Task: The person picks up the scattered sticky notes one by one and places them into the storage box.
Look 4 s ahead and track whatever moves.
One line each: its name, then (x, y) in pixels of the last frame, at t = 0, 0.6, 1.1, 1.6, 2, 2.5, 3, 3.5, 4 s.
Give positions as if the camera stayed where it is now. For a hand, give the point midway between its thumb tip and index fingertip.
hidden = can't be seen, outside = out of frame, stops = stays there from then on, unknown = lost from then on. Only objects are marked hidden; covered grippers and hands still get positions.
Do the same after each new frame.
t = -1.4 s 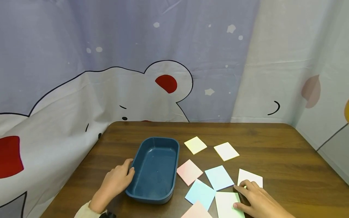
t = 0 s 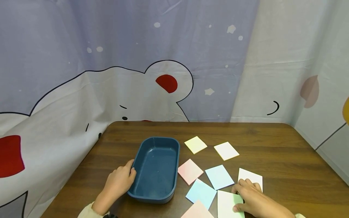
light green sticky note pad: (231, 205) (231, 206) (233, 206) (226, 194) (212, 182) (192, 171) (175, 168) (161, 170) (155, 179)
right hand: (230, 201) (233, 204) (235, 200) (228, 182) (215, 171) (197, 161) (180, 158) (166, 160) (158, 167)

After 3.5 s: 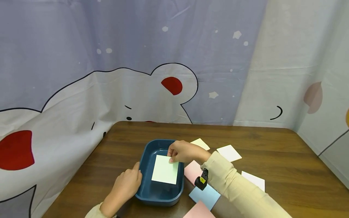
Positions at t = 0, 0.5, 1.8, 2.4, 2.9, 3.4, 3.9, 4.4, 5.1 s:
light green sticky note pad: (165, 170) (158, 178) (159, 187) stops
right hand: (170, 160) (161, 167) (162, 178) (161, 179) (162, 174) (171, 170) (198, 168) (222, 170) (246, 174)

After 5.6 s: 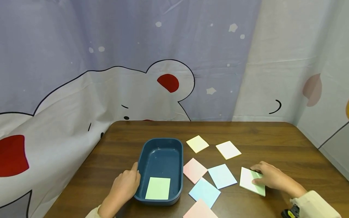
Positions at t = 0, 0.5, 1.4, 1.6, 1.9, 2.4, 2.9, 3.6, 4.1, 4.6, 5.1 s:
light green sticky note pad: (252, 181) (253, 181) (253, 182) (253, 182) (254, 184) (254, 186) (250, 186) (227, 176) (211, 171) (194, 167) (179, 166)
right hand: (249, 173) (249, 175) (252, 175) (253, 174) (257, 173) (255, 175) (252, 175) (228, 164) (213, 159) (198, 154) (182, 154)

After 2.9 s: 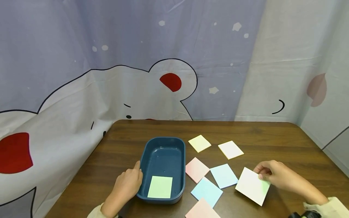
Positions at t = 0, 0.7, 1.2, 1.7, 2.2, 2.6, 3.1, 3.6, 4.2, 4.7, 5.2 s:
light green sticky note pad: (253, 186) (230, 175) (214, 170) (197, 165) (182, 165) (172, 168) (164, 171) (161, 178) (162, 182) stops
right hand: (254, 175) (231, 164) (216, 158) (200, 153) (184, 153) (175, 155) (166, 159) (162, 166) (163, 171) (165, 171) (170, 170)

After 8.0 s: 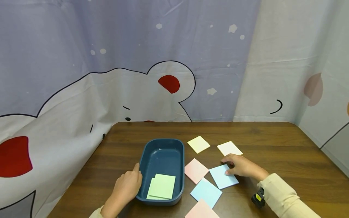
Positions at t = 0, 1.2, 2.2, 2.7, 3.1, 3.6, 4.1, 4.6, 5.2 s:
light blue sticky note pad: (224, 176) (223, 176) (223, 175) (224, 173) (223, 171) (216, 166) (202, 163) (189, 165) (181, 163)
right hand: (222, 167) (222, 170) (224, 170) (223, 168) (223, 165) (218, 160) (208, 155) (195, 153) (185, 151)

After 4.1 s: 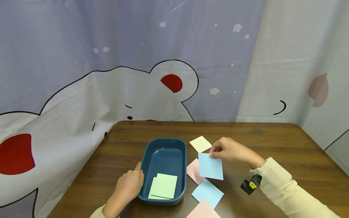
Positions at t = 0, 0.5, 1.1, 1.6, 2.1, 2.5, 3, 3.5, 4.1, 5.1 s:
light blue sticky note pad: (210, 166) (198, 164) (190, 162) (174, 166) (164, 174) (162, 184) (164, 187) stops
right hand: (211, 155) (198, 153) (187, 151) (175, 156) (166, 163) (164, 171) (166, 176) (169, 177) (168, 176) (180, 166)

